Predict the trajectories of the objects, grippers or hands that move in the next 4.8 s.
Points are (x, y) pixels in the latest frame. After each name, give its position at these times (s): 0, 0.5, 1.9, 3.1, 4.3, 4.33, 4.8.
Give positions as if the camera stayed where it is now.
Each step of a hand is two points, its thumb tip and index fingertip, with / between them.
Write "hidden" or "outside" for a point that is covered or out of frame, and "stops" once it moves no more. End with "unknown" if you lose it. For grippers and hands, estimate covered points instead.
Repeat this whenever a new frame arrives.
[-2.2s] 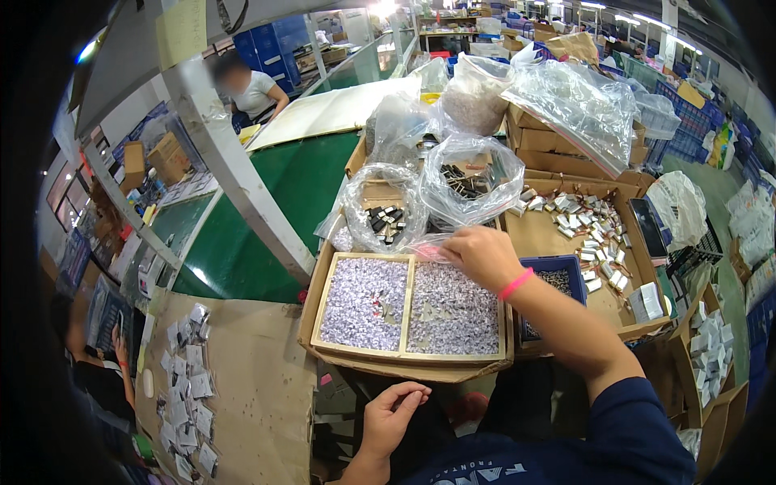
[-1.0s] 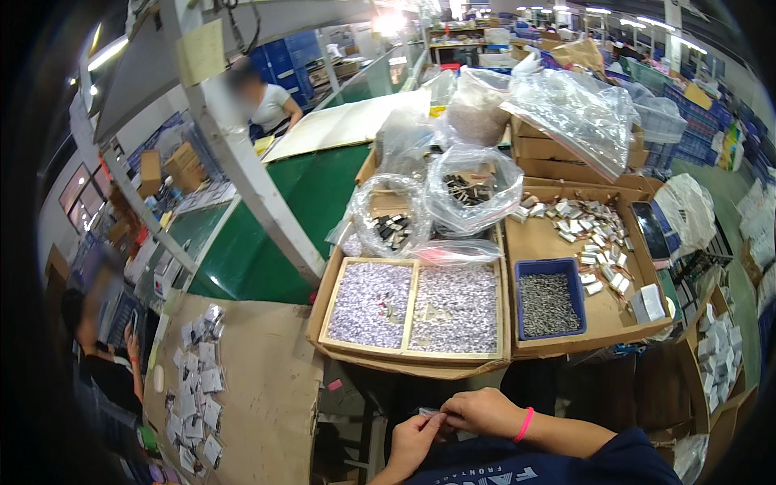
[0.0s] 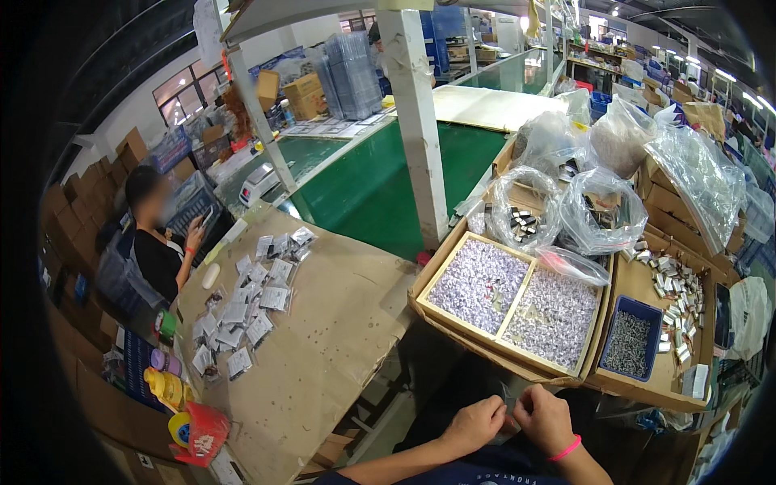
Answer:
small clear zip bag: (508, 407) (500, 439) (543, 432) (514, 406) (552, 408) (553, 409) (534, 405)
folded white paper leaflet: (698, 381) (698, 381) (689, 381) (519, 401) (568, 405) (569, 406) (542, 405)
left hand: (504, 407)/(498, 408) (507, 429)/(502, 428) (543, 451)/(557, 431) (517, 431)/(541, 394) (550, 374)/(570, 394) (552, 376)/(571, 395) (533, 376)/(553, 389)
right hand: (515, 405)/(520, 398) (528, 445)/(509, 442) (696, 369)/(692, 360) (543, 389)/(536, 384) (580, 392)/(585, 384) (583, 392)/(588, 383) (680, 363)/(674, 347)

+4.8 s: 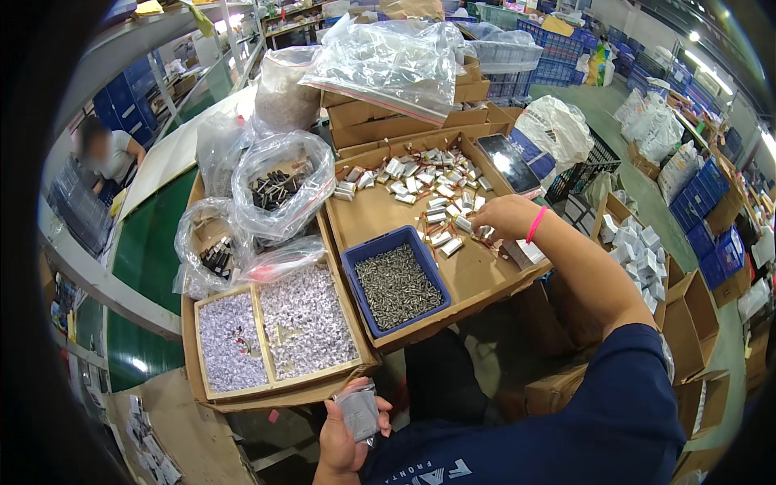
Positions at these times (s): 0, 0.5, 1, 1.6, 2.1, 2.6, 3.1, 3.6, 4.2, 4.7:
small clear zip bag: (358, 412) (353, 414) (348, 420) (347, 423) (353, 420) (353, 422) (349, 423) (349, 430) (341, 437) (339, 436)
folded white paper leaflet: (358, 413) (353, 415) (348, 421) (347, 425) (354, 422) (354, 423) (348, 427) (350, 437) (342, 442) (341, 440)
small silver batteries with red wires: (484, 230) (463, 240) (467, 256) (482, 268) (483, 268) (483, 269) (441, 283) (329, 419) (289, 435) (293, 435)
left hand: (322, 398)/(366, 380) (318, 403)/(360, 381) (311, 409)/(354, 385) (311, 416)/(353, 391) (317, 412)/(359, 390) (318, 415)/(359, 389) (320, 434)/(359, 387) (326, 437)/(354, 389) (302, 438)/(345, 385) (300, 425)/(332, 385)
right hand: (495, 236)/(474, 229) (482, 260)/(466, 243) (485, 267)/(471, 249) (497, 278)/(496, 258) (491, 282)/(479, 256) (493, 277)/(491, 255) (452, 276)/(456, 263) (359, 415)/(343, 401) (324, 422)/(308, 410) (328, 422)/(311, 411)

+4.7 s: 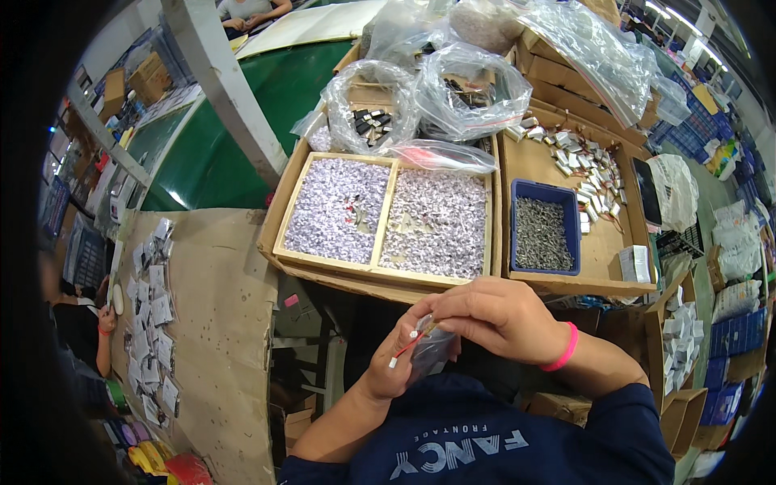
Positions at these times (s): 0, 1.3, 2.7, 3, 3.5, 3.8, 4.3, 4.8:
small clear zip bag: (432, 352) (433, 343) (443, 308) (450, 321) (444, 316) (441, 315) (433, 325) (424, 301)
folded white paper leaflet: (430, 356) (432, 350) (437, 315) (446, 326) (441, 321) (437, 318) hidden hidden
small silver batteries with red wires: (428, 330) (431, 335) (449, 308) (456, 323) (451, 320) (448, 319) (443, 320) (438, 320)
left hand: (405, 322)/(447, 295) (394, 339)/(456, 290) (454, 330)/(454, 291) (452, 338)/(461, 298) (442, 332)/(447, 303) (441, 334)/(442, 292) (462, 341)/(457, 295) (439, 314)/(444, 293)
right hand: (447, 330)/(438, 312) (469, 336)/(445, 312) (472, 311)/(464, 293) (480, 313)/(475, 303) (478, 312)/(467, 303) (471, 314)/(461, 301) (458, 322)/(450, 305) unknown

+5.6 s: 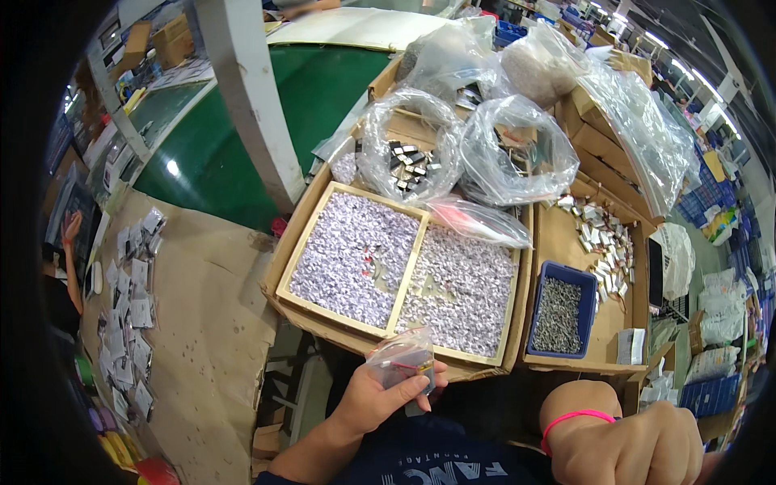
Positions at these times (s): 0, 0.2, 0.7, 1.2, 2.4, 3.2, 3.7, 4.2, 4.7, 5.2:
small clear zip bag: (404, 364) (388, 351) (369, 346) (420, 371) (442, 375) (403, 358) (450, 391) (457, 431) (450, 426) (461, 398)
small silver batteries with red wires: (422, 378) (408, 365) (390, 361) (433, 384) (453, 388) (418, 368) (457, 404) (462, 439) (462, 434) (469, 410)
black USB charger plug: hidden hidden (400, 170) (434, 335) (443, 368) (404, 348) (458, 380) (465, 420) (466, 410) (476, 385)
small black screwdriver: hidden hidden hidden hidden hidden (505, 147) (498, 354) (488, 420) (445, 426) (447, 405)
left hand: (425, 379)/(429, 347) (405, 370)/(410, 339) (383, 361)/(395, 339) (430, 383)/(440, 361) (451, 375)/(464, 360) (413, 353)/(425, 334) (415, 368)/(467, 363) (433, 413)/(478, 400) (416, 389)/(478, 388) (450, 429)/(454, 370)

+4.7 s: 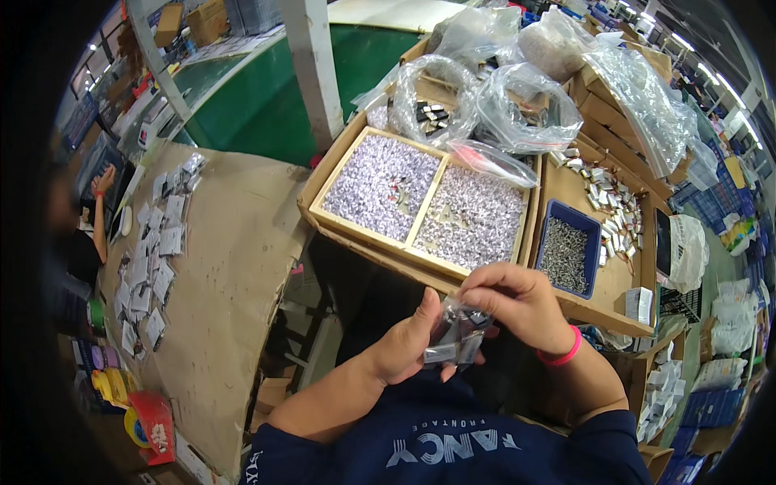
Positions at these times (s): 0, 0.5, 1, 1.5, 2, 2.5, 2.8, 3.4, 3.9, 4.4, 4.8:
small clear zip bag: (456, 335) (469, 311) (462, 316) (450, 326) (449, 316) (486, 275) (472, 282) (421, 306) (397, 302) (399, 308) (412, 315)
small silver batteries with red wires: (468, 347) (476, 328) hidden hidden hidden hidden hidden (435, 326) (412, 321) (413, 327) (424, 331)
black USB charger plug: (473, 320) (484, 301) hidden hidden hidden hidden hidden hidden (406, 294) (406, 299) (418, 304)
small black screwdriver: (451, 331) (456, 317) (456, 324) (461, 309) (467, 294) (472, 279) hidden hidden hidden hidden hidden
left hand: (427, 285)/(486, 305) (457, 344)/(464, 288) (445, 317)/(469, 294) (464, 337)/(471, 314) (456, 324)/(457, 283) (607, 466)/(599, 438) (526, 444)/(565, 431) (424, 306)/(440, 290) (401, 301)/(414, 279) (403, 306)/(418, 288) (418, 315)/(428, 291)
right hand: (472, 298)/(466, 287) (490, 271)/(489, 263) (482, 299)/(476, 277) (457, 310)/(458, 300) (466, 299)/(462, 290) (516, 261)/(514, 254) (505, 286)/(500, 273) (420, 265)/(414, 255) (397, 202)/(399, 196) (452, 194)/(448, 192) (451, 217)/(456, 216)

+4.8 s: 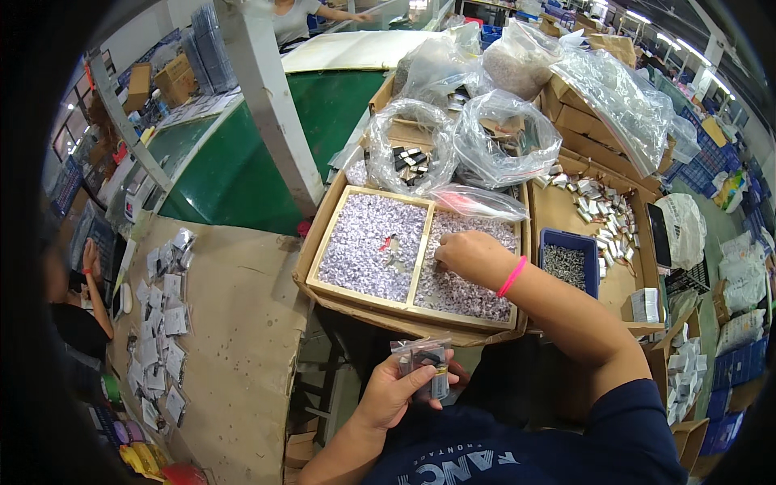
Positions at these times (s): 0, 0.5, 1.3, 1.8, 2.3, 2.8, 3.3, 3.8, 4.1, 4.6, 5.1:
small clear zip bag: (424, 369) (453, 367) (495, 358) (482, 357) (491, 357) (486, 370) (477, 361) (478, 366) (482, 353) (488, 349) (485, 357)
small silver batteries with red wires: (439, 382) (459, 376) (501, 374) (492, 371) (497, 373) hidden hidden hidden hidden hidden hidden
left hand: (430, 368)/(436, 343) (460, 362)/(463, 346) (505, 362)/(505, 339) (492, 356)/(493, 338) (502, 358)/(501, 338) (496, 369)/(492, 338) (456, 346)/(480, 337) (472, 352)/(475, 342) (473, 346)/(479, 337) (473, 348)/(474, 337) (469, 347)/(473, 338)
right hand: (446, 263)/(451, 261) (471, 340)/(462, 328) (545, 325)/(543, 313) (564, 285)/(563, 281) (548, 328)/(539, 317) (515, 359)/(510, 340) (504, 347)/(499, 341) (492, 349)/(488, 339) (480, 351)/(484, 333) (487, 342)/(491, 325) (485, 345)/(479, 335)

